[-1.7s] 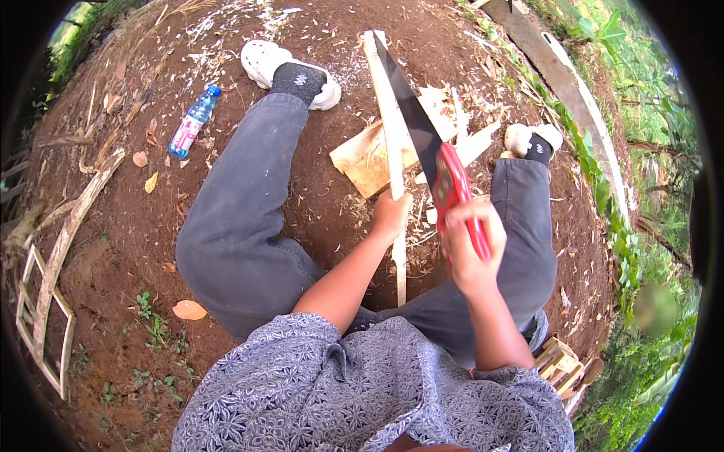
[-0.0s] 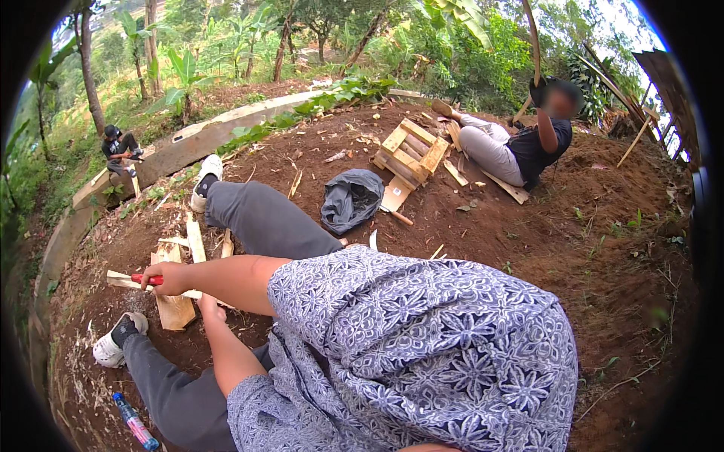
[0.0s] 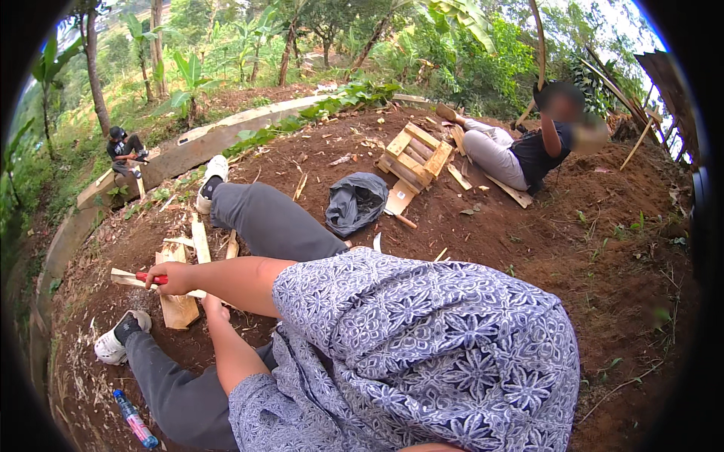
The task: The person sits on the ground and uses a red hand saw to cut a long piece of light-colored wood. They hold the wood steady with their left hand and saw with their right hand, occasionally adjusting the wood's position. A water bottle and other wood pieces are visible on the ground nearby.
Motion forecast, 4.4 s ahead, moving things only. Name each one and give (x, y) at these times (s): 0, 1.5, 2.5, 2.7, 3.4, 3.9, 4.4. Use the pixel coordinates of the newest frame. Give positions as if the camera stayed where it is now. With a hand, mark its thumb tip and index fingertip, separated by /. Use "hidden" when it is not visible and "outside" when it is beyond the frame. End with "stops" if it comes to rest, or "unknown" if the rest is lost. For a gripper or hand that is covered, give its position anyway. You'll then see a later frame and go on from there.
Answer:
hand saw with red handle: (144, 277) (138, 267) (119, 282) (126, 278) (160, 285) (138, 293) (155, 286)
long light-colored wooden stick: (195, 293) (200, 305) (199, 303) (207, 300) (220, 308) (214, 313) (204, 312)
left hand: (212, 279)/(213, 283) (205, 296)/(210, 295) (206, 294)/(212, 296) (215, 294)/(220, 296) (228, 300)/(233, 301) (204, 299)/(212, 303) (204, 301)/(211, 301)
right hand: (160, 293)/(150, 289) (147, 264)/(147, 269) (131, 286)/(130, 288) (140, 282)/(140, 284) (150, 297)/(149, 299) (147, 301)/(146, 302) (170, 285)/(168, 289)

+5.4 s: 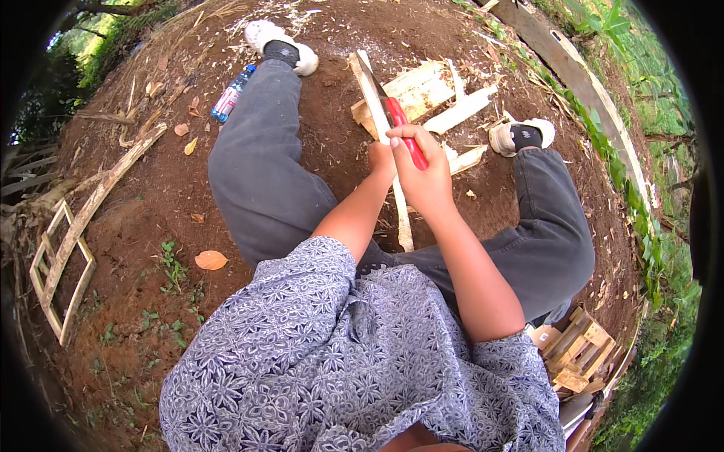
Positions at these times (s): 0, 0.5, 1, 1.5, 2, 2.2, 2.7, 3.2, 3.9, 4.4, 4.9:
hand saw with red handle: (391, 111) (355, 34) (388, 109) (353, 44) (373, 77) (363, 32) (391, 105) (358, 37) (376, 69) (401, 98) (365, 41)
long light-colored wooden stick: (385, 138) (402, 142) (401, 140) (399, 142) (401, 146) (407, 143) (398, 146) (405, 144) (410, 148) stops
left hand: (402, 137)/(401, 147) (407, 146)/(404, 149) (409, 144)/(411, 155) (409, 145)/(408, 153) (408, 148)/(408, 157) (413, 147)/(413, 157) (407, 147)/(407, 156) (415, 153)/(417, 163) (417, 159)/(415, 167) stops
right hand: (396, 134)/(391, 130) (356, 39)/(355, 39) (419, 138)/(416, 135) (364, 54)/(363, 52) (389, 87)/(386, 87) (362, 45)/(361, 43) (415, 139)/(411, 136) (360, 51)/(360, 49) (394, 80)/(391, 77) (428, 129)/(426, 123) (369, 43)/(367, 39)

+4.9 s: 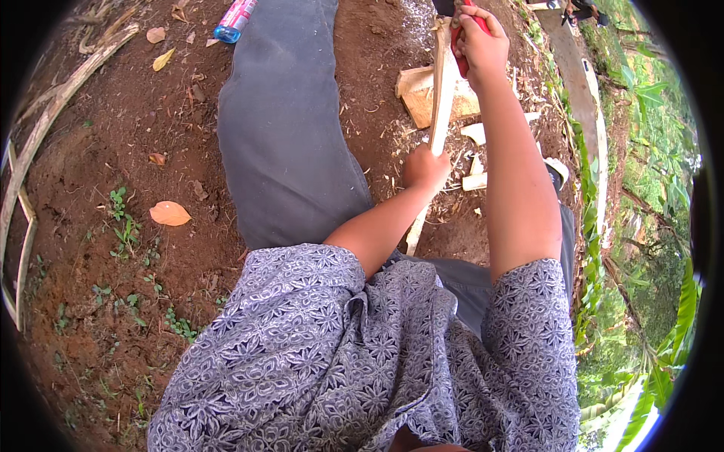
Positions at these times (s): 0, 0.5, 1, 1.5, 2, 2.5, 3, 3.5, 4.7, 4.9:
hand saw with red handle: (456, 11) (498, 123) (484, 107) (452, 37) (510, 156) (465, 50) (461, 24) (503, 174) (469, 30) (469, 78)
right hand: (460, 16)/(460, 11) (517, 175)/(517, 168) (498, 149)/(498, 142) (459, 18)/(458, 13) (527, 223)/(529, 219) (480, 73)/(480, 68) (479, 50)/(476, 45) (514, 239)/(518, 233) (461, 28)/(460, 22) (476, 119)/(476, 113)

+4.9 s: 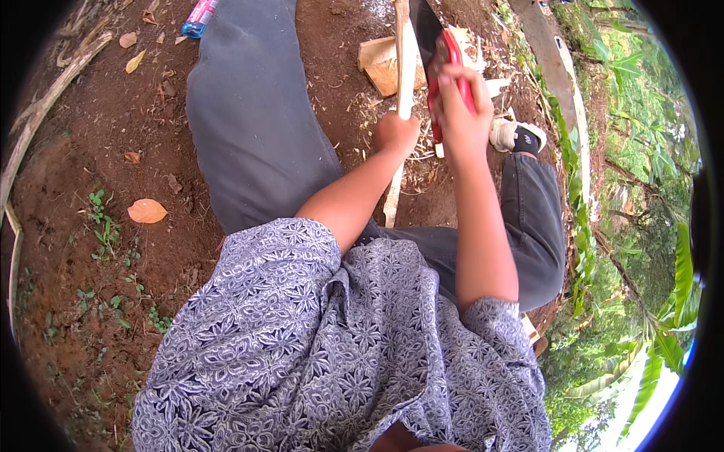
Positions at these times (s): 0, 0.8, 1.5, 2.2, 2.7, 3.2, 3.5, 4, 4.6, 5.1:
hand saw with red handle: (436, 41) (438, 48) (428, 11) (440, 23) (442, 58) (429, 0) (422, 10) outside (422, 23) outside
long light-colored wooden stick: (404, 107) (403, 105) (411, 108) (412, 113) (406, 119) (399, 101) (385, 113) (445, 118) (399, 122) (407, 100)
left hand: (413, 118)/(405, 125) (412, 117)/(403, 125) (415, 122)/(406, 128) (418, 122)/(408, 129) (415, 127)/(406, 133) (409, 115)/(399, 123) (397, 118)/(376, 118) outside (385, 43)/(375, 38) (392, 58)/(378, 48)
right hand: (445, 80)/(445, 75) (450, 85)/(451, 79) (433, 31)/(435, 26) (432, 19)/(434, 16) (459, 98)/(459, 93) (419, 21)/(426, 7) (416, 28)/(432, 14) outside/(403, 4) (410, 44)/(407, 52) (442, 23)/(434, 33)

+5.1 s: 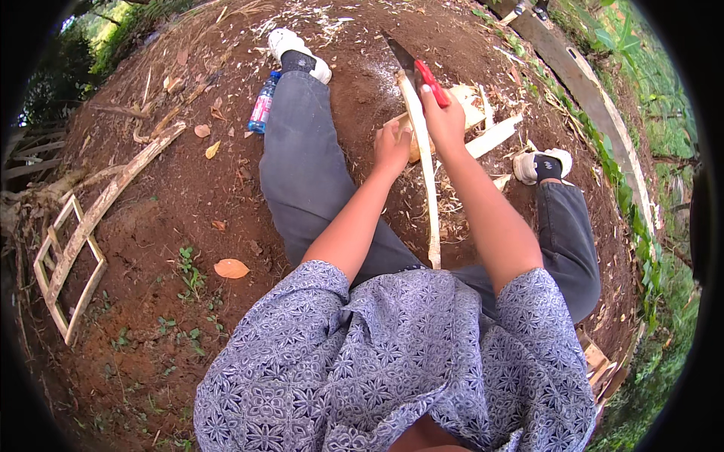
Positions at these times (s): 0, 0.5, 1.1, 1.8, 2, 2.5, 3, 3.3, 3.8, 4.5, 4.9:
hand saw with red handle: (416, 70) (532, 127) (556, 117) (519, 92) (510, 86) (598, 110) (598, 148) (608, 158) (600, 129) (631, 199) (621, 181)
long light-colored wooden stick: (427, 158) (427, 158) (425, 161) (421, 150) (416, 144) (426, 152) (387, 91) (363, 76) (419, 159) (408, 79) (395, 61)
left hand: (409, 129)/(398, 123) (411, 100)/(391, 92) (403, 71)/(396, 78) (410, 72)/(402, 70) (403, 67)/(398, 66) (411, 63)/(412, 67) (363, 4)/outside (236, 60)/outside (157, 181)/(296, 64) (296, 82)/outside (361, 64)/(307, 7)
right hand: (428, 90)/(428, 100) (564, 190)/(556, 205) (579, 167)/(571, 179) (536, 124)/(529, 137) (537, 116)/(529, 127) (656, 169)/(648, 180) (642, 182)/(638, 196) (647, 180)/(642, 201) (664, 205)/(655, 210) (659, 208)/(652, 220) (657, 213)/(651, 222)

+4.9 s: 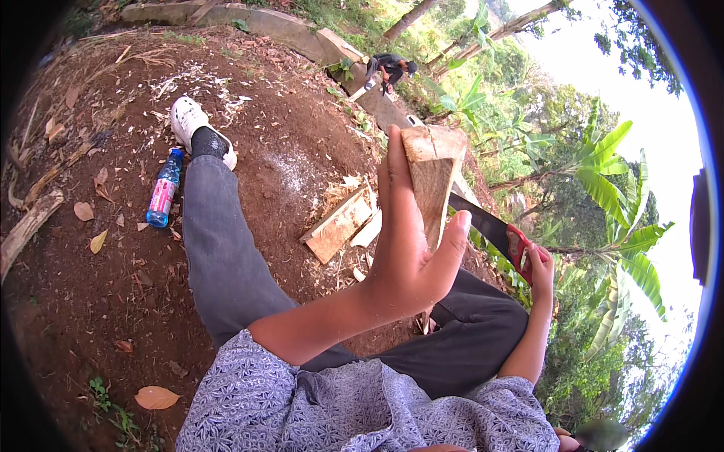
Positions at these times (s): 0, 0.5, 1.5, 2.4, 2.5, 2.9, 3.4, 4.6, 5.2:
hand saw with red handle: (500, 235) (499, 236) (492, 239) (486, 254) (485, 256) (487, 260) (482, 260) (367, 196) (358, 190)
long light-colored wooden stick: (434, 203) (426, 199) (357, 212) (334, 227) (330, 233) (317, 246) (310, 247) (310, 246) (317, 250)
left hand: (459, 220)/(395, 139) (450, 219)/(383, 135) (252, 141)/(323, 134) (299, 125)/(303, 133) (293, 133)/(298, 142) (283, 141)/(287, 149) (293, 141)/(291, 152) (320, 247)/(317, 245) (332, 240)/(323, 241)
right hand: (531, 245)/(527, 251) (531, 245)/(526, 252) (528, 250)/(524, 257) (534, 274)/(532, 274) (532, 278)/(533, 272) (526, 281)/(521, 280) (532, 285)/(523, 286) (377, 214)/(373, 228) (361, 208)/(361, 225)

